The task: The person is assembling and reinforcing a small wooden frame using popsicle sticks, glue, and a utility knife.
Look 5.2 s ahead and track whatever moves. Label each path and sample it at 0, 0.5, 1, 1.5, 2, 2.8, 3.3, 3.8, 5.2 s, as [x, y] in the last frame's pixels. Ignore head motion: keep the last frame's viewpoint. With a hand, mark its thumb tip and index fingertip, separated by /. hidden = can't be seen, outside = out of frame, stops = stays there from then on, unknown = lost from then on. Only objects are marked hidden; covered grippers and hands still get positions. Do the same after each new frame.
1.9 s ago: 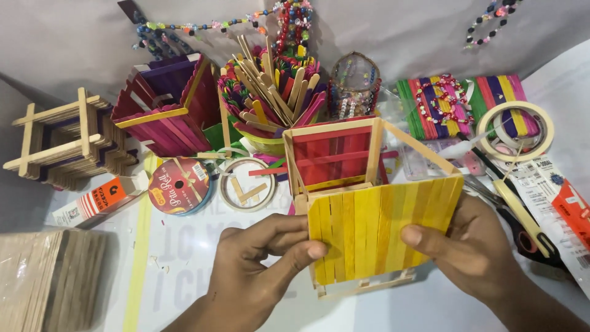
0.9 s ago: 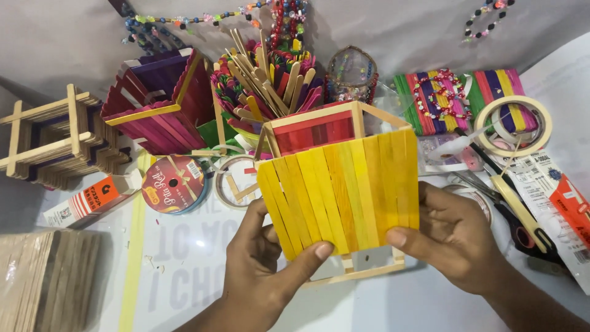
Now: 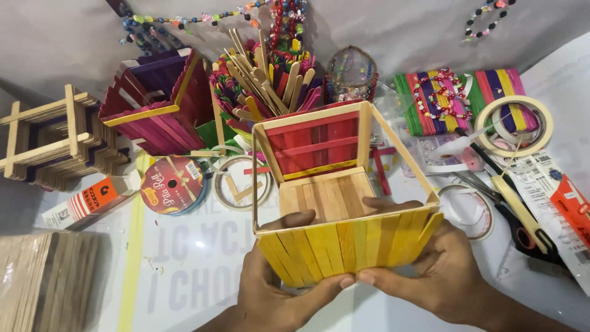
popsicle stick box frame with red wall: [330, 189] [317, 207] [311, 209] [313, 205] [313, 198] [316, 202] [319, 203] [311, 198] [309, 214]
yellow popsicle stick panel: [346, 244] [334, 277] [316, 285] [328, 278] [322, 267] [332, 269] hidden hidden [313, 286]
left hand: [345, 279]/[307, 216] [321, 289]/[313, 252] [303, 285]/[297, 251] [305, 281]/[293, 250] [296, 275]/[298, 247] [264, 303]/[251, 282] [392, 270]/[380, 266] [381, 261]/[371, 260] [289, 292]/[281, 280]
right hand: [365, 274]/[370, 212] [338, 284]/[343, 265] [325, 286]/[332, 276] [334, 280]/[337, 276] [355, 276]/[367, 257] [364, 270]/[379, 249] [393, 279]/[398, 260] [385, 265]/[394, 262] [345, 283]/[352, 257]

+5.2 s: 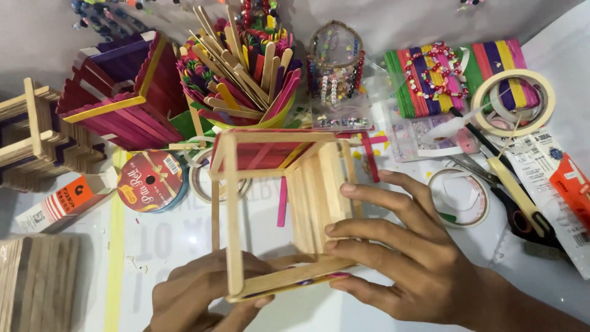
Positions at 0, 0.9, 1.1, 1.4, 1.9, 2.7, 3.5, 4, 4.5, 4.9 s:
popsicle stick box frame with red wall: [290, 207] [281, 213] [281, 214] [279, 215] [276, 215] [276, 214] [293, 219] [309, 162] [317, 163] [310, 169]
yellow popsicle stick panel: [295, 284] [292, 284] [295, 285] [293, 283] [287, 283] [286, 284] [308, 279] [322, 180] [339, 160] [340, 163]
left hand: [269, 292]/[260, 279] [293, 286]/[300, 268] [295, 286]/[296, 272] [296, 288]/[295, 272] [300, 285]/[289, 266] [307, 294]/[296, 276] [284, 276]/[303, 262] [276, 269]/[255, 232] [286, 240]/[293, 221] [279, 236]/[297, 217]
right hand: [329, 280]/[337, 252] [334, 271]/[328, 261] [337, 271]/[332, 249] [338, 269]/[334, 253] [329, 265]/[328, 257] [324, 269]/[326, 267] [356, 275]/[347, 261] [375, 218]/[361, 190] [382, 201]/[366, 168] [365, 225]/[404, 145]

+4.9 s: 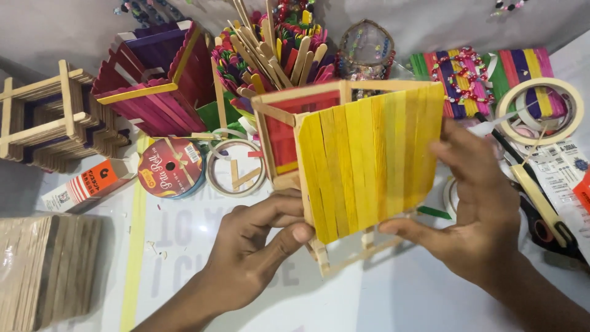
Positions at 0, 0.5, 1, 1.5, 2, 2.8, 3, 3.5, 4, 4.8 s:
popsicle stick box frame with red wall: [339, 166] [334, 168] [342, 169] [345, 176] [331, 167] [332, 170] [329, 171] [327, 183] [324, 190] [336, 193]
yellow popsicle stick panel: [371, 161] [366, 162] [370, 162] [373, 166] [370, 178] [354, 185] [352, 182] [360, 173] [347, 157] [359, 161]
left hand: [309, 229]/[325, 213] [317, 237]/[325, 216] [311, 231]/[323, 213] [328, 260]/[323, 217] [332, 255]/[312, 229] [331, 249]/[298, 226] [326, 245]/[294, 223] [323, 244]/[310, 217] [315, 239]/[299, 198] [319, 238]/[310, 204]
right hand: [389, 225]/[438, 147] [384, 223]/[407, 168] [391, 224]/[417, 166] [396, 233]/[427, 166] [412, 204]/[428, 164] [411, 212]/[420, 181] [402, 212]/[430, 163] [382, 234]/[378, 218] [422, 259]/[381, 216] [415, 282]/[407, 223]

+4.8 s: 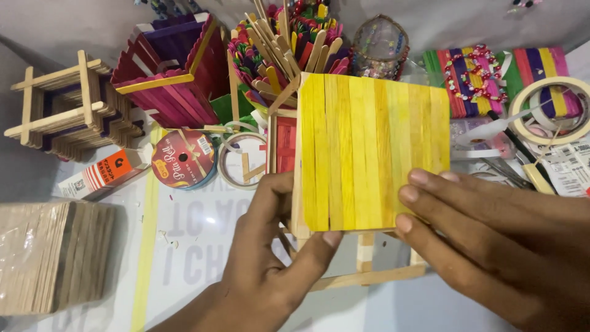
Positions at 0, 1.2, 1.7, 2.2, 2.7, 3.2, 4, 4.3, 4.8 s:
popsicle stick box frame with red wall: [350, 184] [328, 198] [350, 206] [356, 193] [367, 217] [376, 221] [342, 159] [325, 183] [317, 157]
yellow popsicle stick panel: [373, 154] [355, 145] [396, 152] [463, 122] [409, 196] [418, 197] [392, 206] [371, 238] [340, 192]
left hand: [333, 228]/[324, 195] [272, 197]/[287, 159] [312, 216]/[317, 190] [333, 236]/[333, 194] [324, 249]/[353, 201] [337, 257]/[357, 203] [347, 283]/[341, 231] [350, 274]/[352, 261] [313, 254]/[313, 207]
right hand: [425, 276]/[420, 216] [468, 266]/[451, 234] [479, 248]/[460, 199] [561, 155]/[539, 122] [403, 276]/[398, 236] [418, 282]/[399, 249] [438, 205]/[457, 161] [409, 199]/[433, 174] [396, 175]/[418, 159]

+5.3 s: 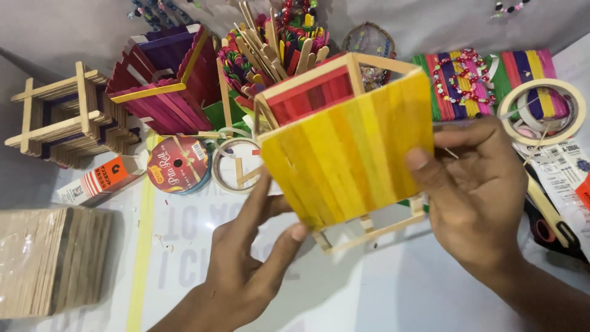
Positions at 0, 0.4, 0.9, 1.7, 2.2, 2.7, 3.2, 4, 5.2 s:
popsicle stick box frame with red wall: [339, 143] [351, 132] [354, 130] [371, 139] [377, 154] [375, 164] [367, 167] [375, 172] [363, 176]
yellow popsicle stick panel: [350, 152] [355, 142] [370, 181] [391, 162] [400, 191] [393, 195] [379, 196] [397, 187] [376, 225]
left hand: [299, 230]/[264, 160] [312, 221]/[267, 164] [293, 242]/[254, 174] [337, 230]/[279, 170] [341, 233]/[305, 192] [353, 236]/[319, 188] [330, 218]/[316, 202] [336, 238]/[322, 192] [354, 250]/[360, 225]
right hand: [418, 154]/[444, 142] [424, 174]/[456, 144] [470, 218]/[468, 236] [443, 201]/[462, 153] [422, 225]/[423, 187] [430, 226]/[418, 192] [426, 225]/[409, 193] [442, 210]/[421, 167] [427, 243]/[415, 206]

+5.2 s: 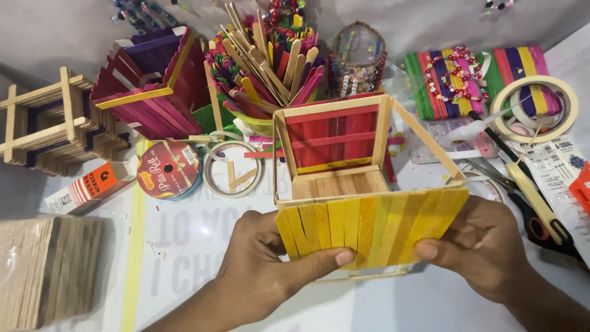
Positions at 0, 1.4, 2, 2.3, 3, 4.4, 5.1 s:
popsicle stick box frame with red wall: [355, 180] [358, 188] [352, 190] [345, 193] [318, 200] [314, 215] [315, 207]
yellow popsicle stick panel: [369, 229] [385, 261] [379, 265] [378, 272] [362, 250] [341, 273] [337, 267]
left hand: [346, 257]/[353, 230] [360, 279]/[360, 245] [357, 286]/[354, 257] [365, 293]/[356, 277] [340, 289]/[351, 284] [313, 308]/[330, 309] [342, 289]/[338, 303]
right hand: [421, 246]/[408, 208] [418, 270]/[417, 253] [422, 276]/[418, 254] [419, 280]/[418, 259] [402, 252]/[404, 250] [394, 284]/[393, 282] [385, 279]/[390, 275]

